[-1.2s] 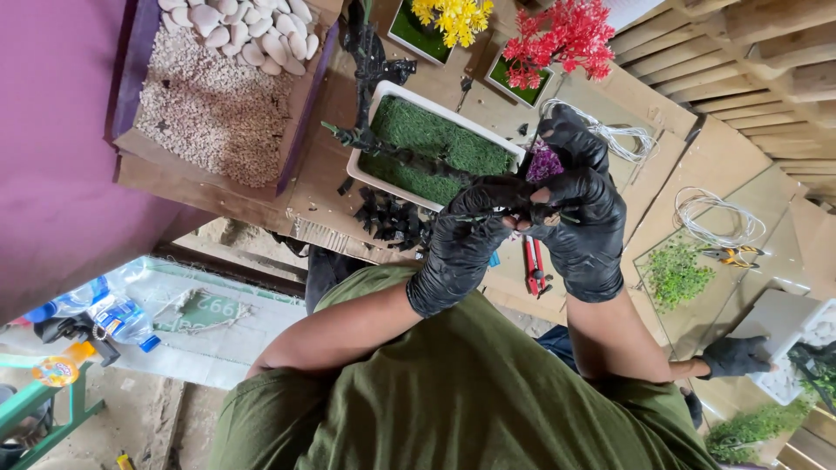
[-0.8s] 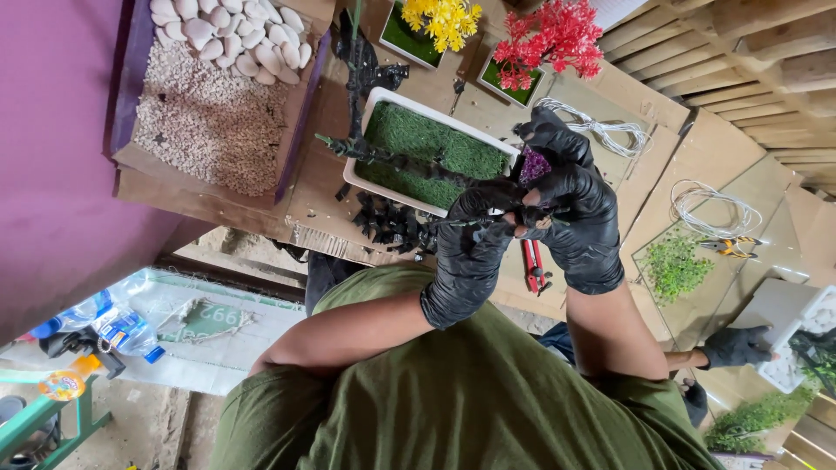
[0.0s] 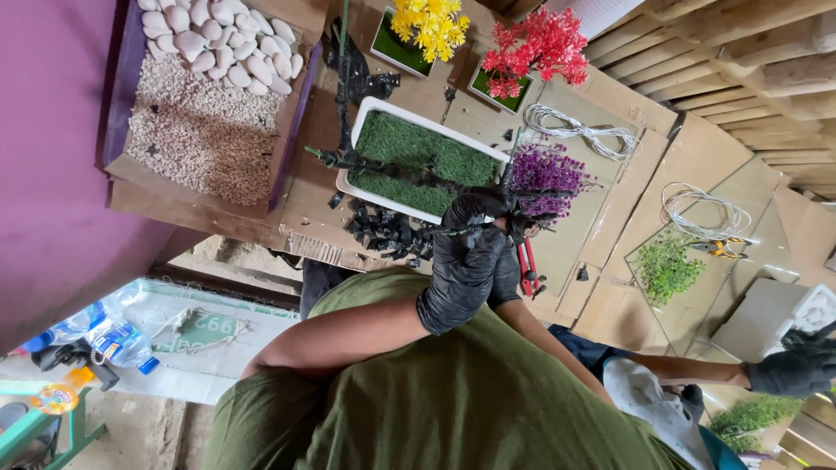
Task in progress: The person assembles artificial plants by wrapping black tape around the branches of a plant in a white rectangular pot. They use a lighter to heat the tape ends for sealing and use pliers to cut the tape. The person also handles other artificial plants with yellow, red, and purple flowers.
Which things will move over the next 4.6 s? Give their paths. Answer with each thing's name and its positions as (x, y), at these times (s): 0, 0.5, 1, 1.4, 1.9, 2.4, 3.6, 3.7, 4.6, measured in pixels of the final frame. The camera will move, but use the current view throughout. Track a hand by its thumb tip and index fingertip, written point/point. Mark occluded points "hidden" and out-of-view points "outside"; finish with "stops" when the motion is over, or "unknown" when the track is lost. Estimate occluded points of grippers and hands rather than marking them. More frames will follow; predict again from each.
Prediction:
black tape-wrapped artificial branch: (421, 178) (429, 184) (417, 186) (409, 180) (406, 177) (407, 177) (402, 185) (403, 185) (418, 187)
blue lighter: hidden (590, 206) (557, 170) (518, 167) (507, 160) (499, 179) (550, 227) (554, 215) (561, 293)
left hand: (502, 224)/(505, 204) (491, 226)/(484, 210) (499, 219)/(488, 199) (493, 218)/(488, 204) (489, 219)/(487, 199) (491, 220)/(487, 204) (496, 216)/(495, 203) (497, 220)/(494, 202) (482, 232)/(477, 202)
right hand: (487, 238)/(496, 232) (604, 219)/(583, 187) (550, 185)/(542, 158) (506, 198)/(484, 154) (497, 187)/(475, 148) (494, 204)/(474, 176) (524, 235)/(489, 220) (528, 227)/(500, 210) (515, 264)/(526, 264)

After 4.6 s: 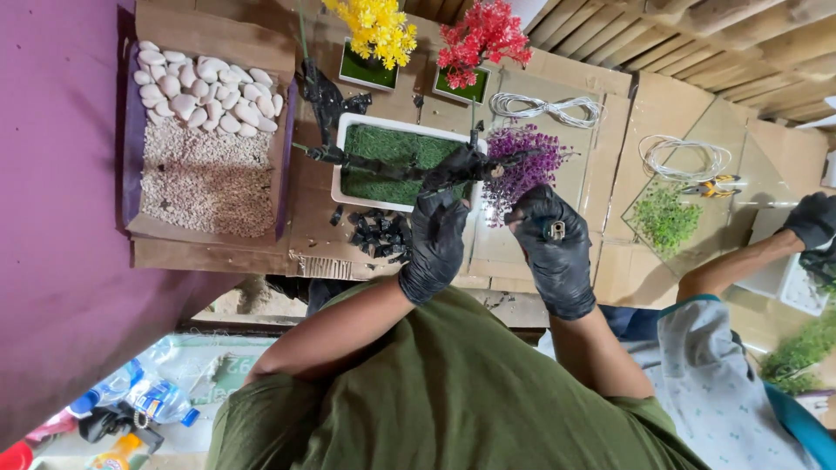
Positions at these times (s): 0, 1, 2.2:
black tape-wrapped artificial branch: (405, 171) (439, 175) (431, 162)
blue lighter: (554, 231) (516, 222) (499, 211)
left hand: (472, 199)/(460, 172) (491, 171)/(512, 155) (496, 170)/(505, 151)
right hand: (506, 216)/(516, 213) (499, 181)/(505, 188) (486, 200)/(491, 191)

